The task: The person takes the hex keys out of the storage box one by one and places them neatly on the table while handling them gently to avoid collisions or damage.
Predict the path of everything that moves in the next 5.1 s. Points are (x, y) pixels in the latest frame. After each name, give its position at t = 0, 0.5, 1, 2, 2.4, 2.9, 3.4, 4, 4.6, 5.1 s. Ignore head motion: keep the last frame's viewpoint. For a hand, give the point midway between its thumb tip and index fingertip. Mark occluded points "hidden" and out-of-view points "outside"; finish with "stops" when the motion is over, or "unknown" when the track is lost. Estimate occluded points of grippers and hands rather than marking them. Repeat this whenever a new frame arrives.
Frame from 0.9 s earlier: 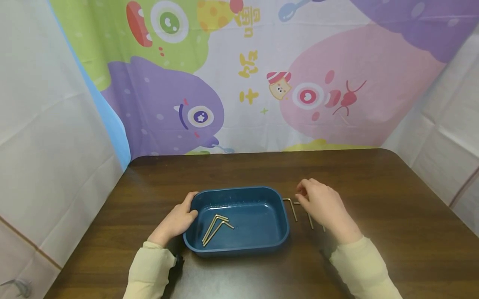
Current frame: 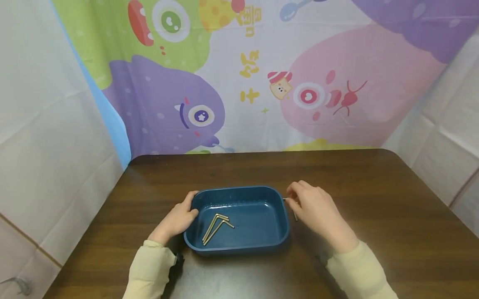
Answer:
right hand: (284, 195) (274, 200) (263, 203) (235, 215) (234, 219) (234, 214) (227, 213) (221, 212) (220, 217) (221, 219)

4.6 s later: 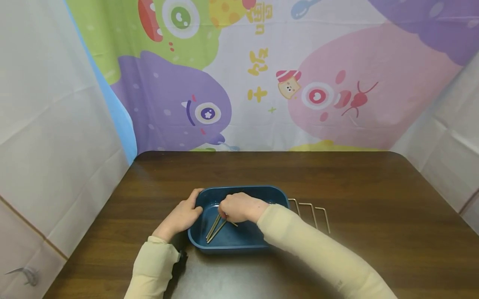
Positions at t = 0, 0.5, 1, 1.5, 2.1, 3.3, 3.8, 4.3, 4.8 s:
brass L-shaped hex key: (221, 228) (221, 228) (223, 229) (222, 227) (222, 224) (221, 221) (225, 223) (229, 225) (233, 228)

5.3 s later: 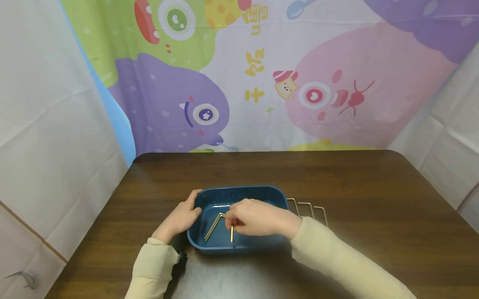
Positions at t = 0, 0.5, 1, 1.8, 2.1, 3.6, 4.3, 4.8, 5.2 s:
brass L-shaped hex key: (232, 230) (234, 225) (237, 220) (242, 214) (245, 212) (265, 201) (275, 191) (289, 186) (299, 184)
right hand: (229, 225) (231, 222) (233, 217) (236, 209) (239, 205) (255, 198) (268, 190) (281, 184) (289, 183)

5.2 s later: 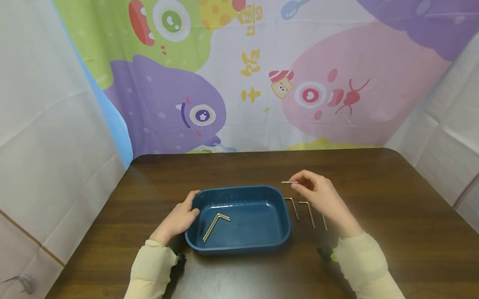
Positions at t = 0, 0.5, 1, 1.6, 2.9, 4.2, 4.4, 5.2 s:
brass L-shaped hex key: (296, 184) (307, 186) (315, 197) (324, 202) (339, 214) (340, 218) stops
right hand: (286, 183) (297, 183) (303, 186) (312, 193) (326, 205) stops

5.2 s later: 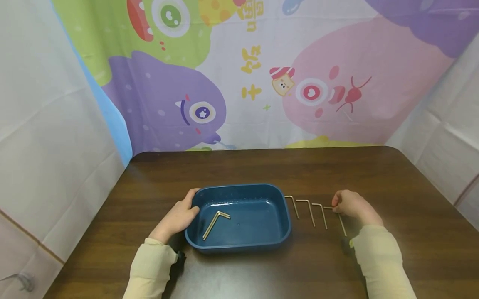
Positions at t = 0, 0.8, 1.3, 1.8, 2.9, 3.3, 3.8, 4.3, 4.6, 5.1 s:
right hand: (328, 206) (322, 193) (307, 188) (283, 185) (245, 180) (235, 180) (228, 184) (221, 190) (219, 197) (216, 206)

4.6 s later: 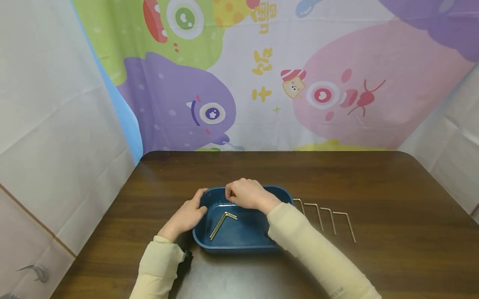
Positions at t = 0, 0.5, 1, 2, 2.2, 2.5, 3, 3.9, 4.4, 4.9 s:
brass L-shaped hex key: (222, 222) (222, 222) (222, 222) (224, 222) (225, 222) (226, 222) (229, 222) (237, 218) (240, 214) hidden
right hand: (227, 197) (224, 207) (224, 211) (227, 212) (228, 212) (227, 212) (227, 211) (232, 203) (239, 200) (248, 197)

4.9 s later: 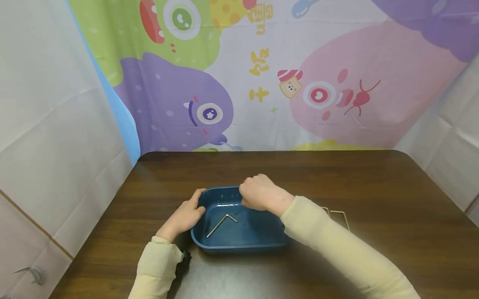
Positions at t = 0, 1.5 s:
right hand: (246, 197) (265, 195)

